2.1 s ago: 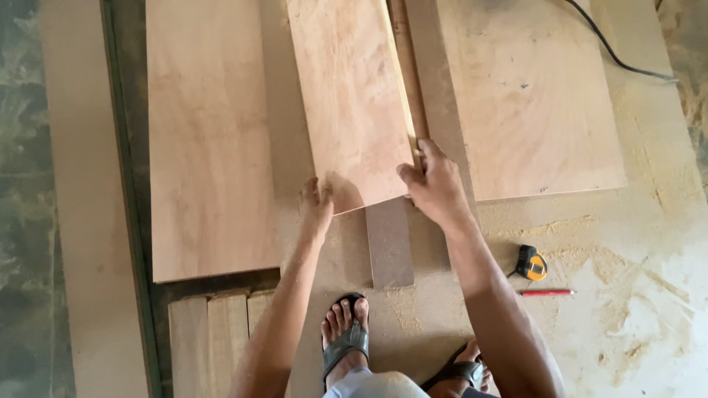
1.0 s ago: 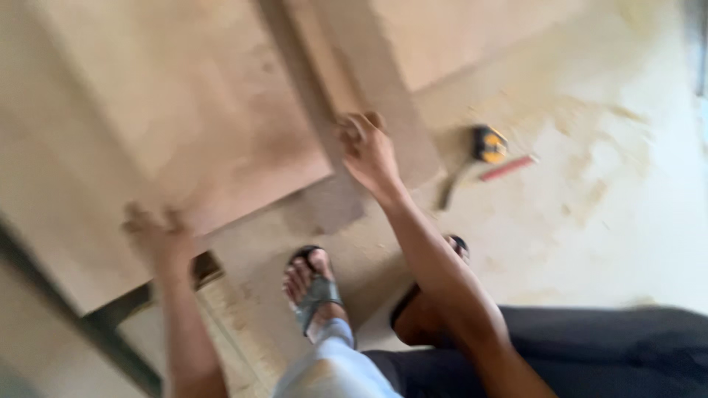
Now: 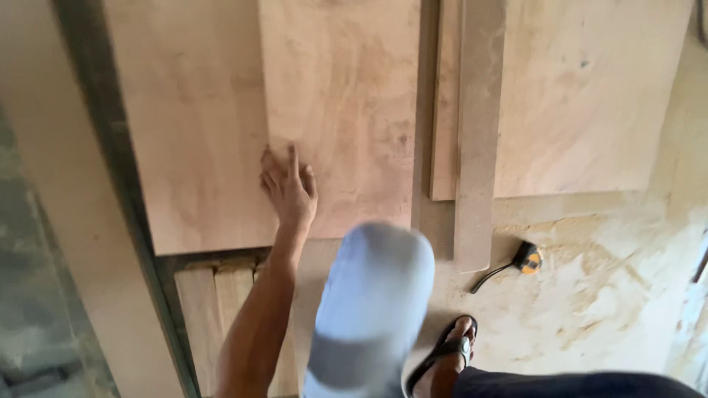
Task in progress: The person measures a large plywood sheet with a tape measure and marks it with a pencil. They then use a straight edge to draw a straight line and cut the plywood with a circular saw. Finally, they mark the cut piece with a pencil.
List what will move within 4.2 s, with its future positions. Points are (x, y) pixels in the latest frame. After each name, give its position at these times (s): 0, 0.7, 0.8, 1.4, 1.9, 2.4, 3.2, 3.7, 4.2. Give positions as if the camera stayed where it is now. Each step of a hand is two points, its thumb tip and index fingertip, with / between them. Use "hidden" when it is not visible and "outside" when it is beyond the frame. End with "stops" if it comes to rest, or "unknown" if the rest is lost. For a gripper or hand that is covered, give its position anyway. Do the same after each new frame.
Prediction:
red pencil: (520, 233) (429, 19) (398, 23) (302, 16) (263, 9) outside outside outside outside
left hand: (306, 170)/(292, 149) (308, 105)/(299, 103) (302, 105)/(302, 115) (262, 78)/(237, 69) (262, 81)/(232, 70) (260, 83)/(231, 74) (263, 77)/(235, 61) stops
right hand: (510, 187)/(510, 174) (407, 21)/(391, 14) (378, 30)/(365, 26) (285, 38)/(280, 34) (257, 32)/(247, 30) outside outside outside outside

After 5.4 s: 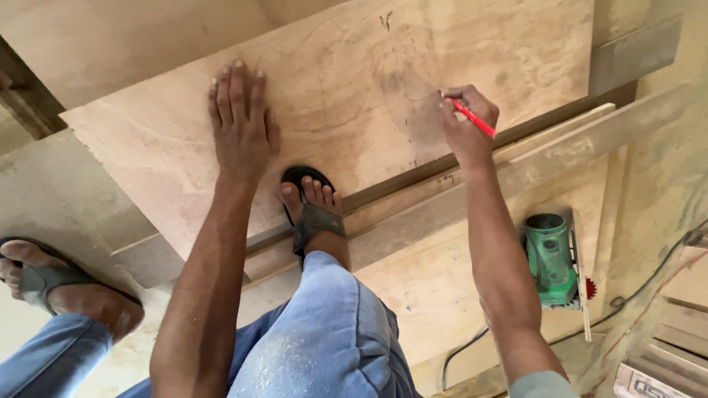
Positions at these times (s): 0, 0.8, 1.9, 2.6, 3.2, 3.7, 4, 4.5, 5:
rectangular cut plywood panel: (356, 99) (356, 99) (356, 99) (287, 300) (151, 351) outside outside outside outside
red pencil: (469, 115) (445, 210) hidden outside (265, 380) (248, 362) (207, 354) outside outside
left hand: (268, 108)/(259, 72) (185, 174)/(167, 149) (222, 178)/(219, 151) (134, 275)/(113, 279) outside outside outside outside outside
right hand: (438, 99)/(437, 96) (441, 177)/(467, 159) unknown

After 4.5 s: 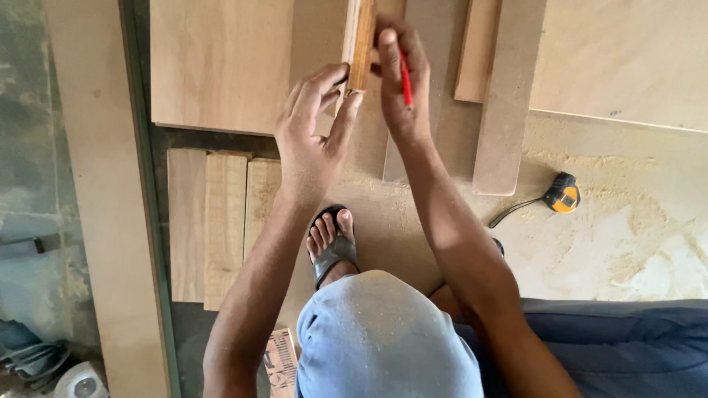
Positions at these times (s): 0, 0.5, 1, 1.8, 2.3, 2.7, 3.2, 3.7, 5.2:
rectangular cut plywood panel: (358, 39) (358, 42) (374, 40) (374, 44) (298, 45) (316, 26) (328, 17) outside outside
red pencil: (405, 80) (382, 29) (351, 39) (349, 39) (355, 115) (357, 125) (357, 125) (507, 150) (589, 289)
long light-brown straight edge strip: (510, 88) (510, 88) (510, 88) (510, 88) (510, 88) (510, 88) (510, 88) (510, 88) outside
left hand: (359, 92)/(344, 63) (336, 64)/(333, 75) (340, 99)/(337, 60) (369, 87)/(342, 72) (238, 90)/(226, 72) (240, 97)/(243, 84) (250, 98)/(256, 90) (396, 110)/(405, 99) (310, 77)/(315, 82)
right hand: (388, 38)/(378, 23) (363, 5)/(369, 8) (370, 10)/(372, 6) (375, 5)/(375, 4) (341, 101)/(357, 69) (337, 115)/(366, 83) (347, 119)/(369, 89) (491, 150)/(536, 126) (356, 124)/(353, 130)

